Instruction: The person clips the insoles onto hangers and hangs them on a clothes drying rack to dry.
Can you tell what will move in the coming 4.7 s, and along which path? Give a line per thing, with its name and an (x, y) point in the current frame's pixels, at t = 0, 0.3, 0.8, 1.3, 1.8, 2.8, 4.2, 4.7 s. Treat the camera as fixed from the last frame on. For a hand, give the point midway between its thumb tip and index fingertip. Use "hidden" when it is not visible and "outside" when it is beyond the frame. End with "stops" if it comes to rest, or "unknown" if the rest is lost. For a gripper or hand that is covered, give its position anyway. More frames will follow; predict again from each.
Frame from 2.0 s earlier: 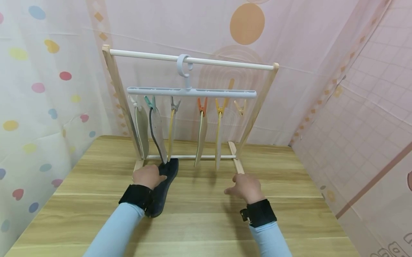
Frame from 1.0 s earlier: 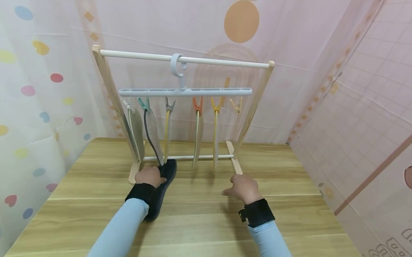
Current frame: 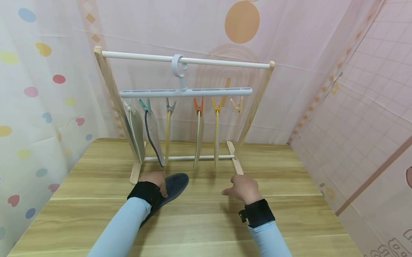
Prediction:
dark navy insole: (167, 194) (168, 195) (170, 194) (171, 195) (179, 201) (193, 199) (216, 159) hidden
left hand: (155, 192) (157, 191) (164, 186) (168, 186) (174, 192) (190, 186) (205, 157) unknown
right hand: (217, 187) (218, 187) (218, 186) (218, 184) (222, 181) (226, 176) (239, 140) unknown

